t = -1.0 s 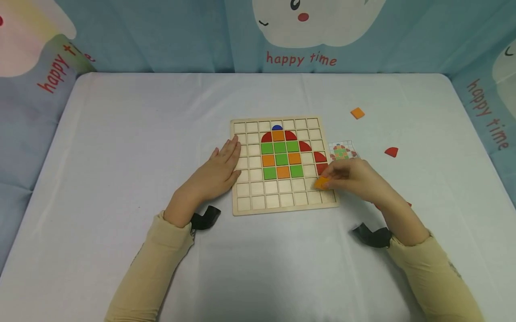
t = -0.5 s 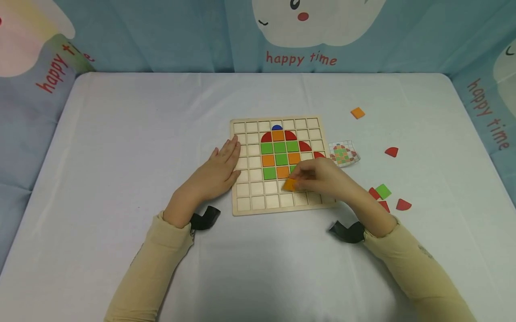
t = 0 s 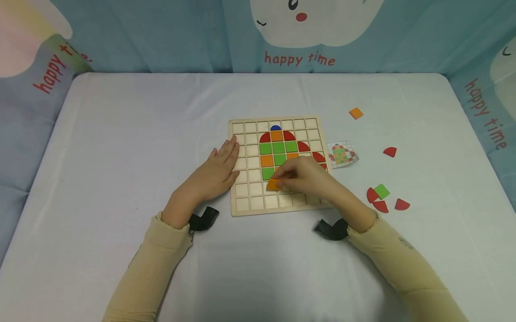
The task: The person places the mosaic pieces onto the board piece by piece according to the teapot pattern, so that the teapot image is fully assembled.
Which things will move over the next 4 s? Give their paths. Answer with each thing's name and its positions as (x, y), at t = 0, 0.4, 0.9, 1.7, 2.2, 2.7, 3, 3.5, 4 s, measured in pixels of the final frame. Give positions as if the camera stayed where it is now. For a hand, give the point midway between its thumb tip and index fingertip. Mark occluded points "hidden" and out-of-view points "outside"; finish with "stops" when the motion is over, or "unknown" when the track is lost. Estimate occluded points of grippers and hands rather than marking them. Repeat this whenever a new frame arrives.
right hand: (272, 183) (266, 182) (265, 184) (290, 176) (337, 173) (376, 183) (382, 183) (380, 191) (381, 193)

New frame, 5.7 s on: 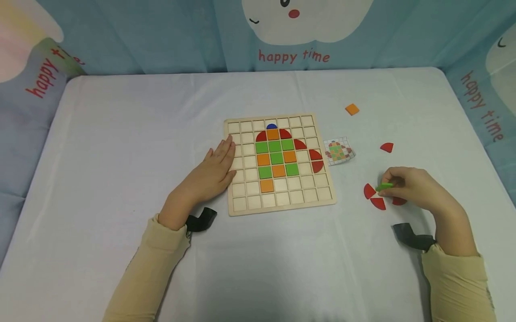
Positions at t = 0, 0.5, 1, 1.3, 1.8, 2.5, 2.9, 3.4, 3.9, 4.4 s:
green square tile: (385, 187) (372, 178) (346, 176) (328, 177) (303, 180) (284, 183) stops
right hand: (380, 194) (368, 185) (341, 181) (325, 181) (298, 185) (278, 186) (279, 184) (279, 182) (279, 183) (283, 179)

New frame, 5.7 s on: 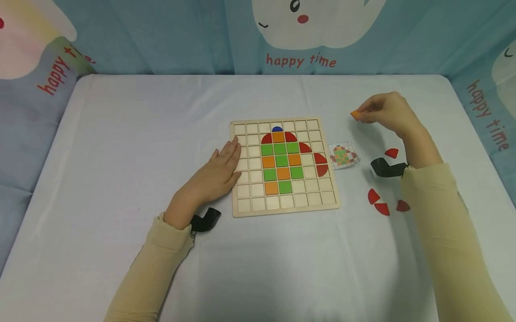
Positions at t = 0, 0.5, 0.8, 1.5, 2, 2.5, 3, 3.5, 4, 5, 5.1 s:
orange square tile: (356, 115) (357, 114) (357, 114) (356, 115) (359, 112) (355, 112) (347, 127) (330, 147) (312, 166) (300, 182) (300, 182)
right hand: (354, 113) (359, 111) (356, 113) (356, 115) (356, 112) (352, 112) (344, 128) (326, 149) (308, 171) (295, 183) (295, 183)

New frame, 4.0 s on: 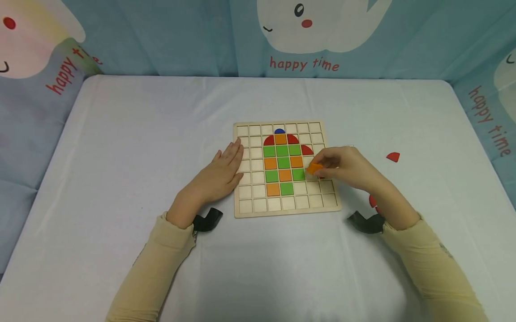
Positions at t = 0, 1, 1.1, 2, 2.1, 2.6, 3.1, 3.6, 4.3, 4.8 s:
orange square tile: (314, 168) (302, 184) stops
red quarter-circle tile: (373, 201) (373, 201) (373, 201) (373, 201) (373, 201) (373, 201) (374, 197) (370, 196) (364, 194) (333, 188)
right hand: (310, 172) (297, 185) (297, 184) (326, 182) (336, 183) (374, 190) (373, 201) (366, 202) (359, 200) (328, 195)

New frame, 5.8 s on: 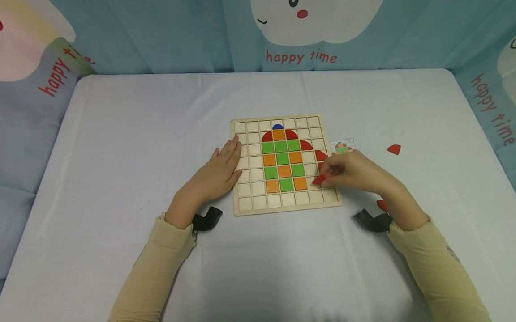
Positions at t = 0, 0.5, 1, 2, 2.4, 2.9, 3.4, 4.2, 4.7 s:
red quarter-circle tile: (381, 205) (381, 205) (381, 205) (381, 205) (381, 205) (381, 205) (384, 205) (362, 192) (336, 184)
right hand: (319, 184) (313, 182) (312, 181) (341, 181) (373, 191) (388, 203) (382, 207) (361, 197) (335, 188)

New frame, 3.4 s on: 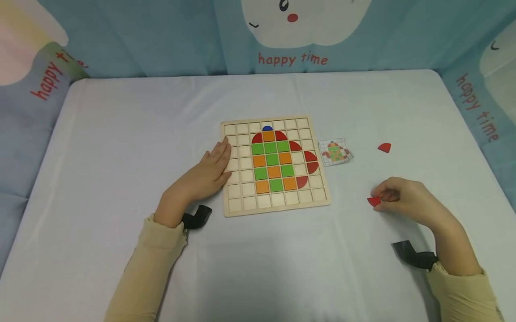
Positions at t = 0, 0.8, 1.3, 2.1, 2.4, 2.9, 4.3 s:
red quarter-circle tile: (374, 201) (353, 190) (328, 182) (320, 179) (310, 173) (264, 162) (234, 165)
right hand: (374, 204) (352, 195) (327, 186) (319, 180) (309, 174) (261, 162) (229, 159)

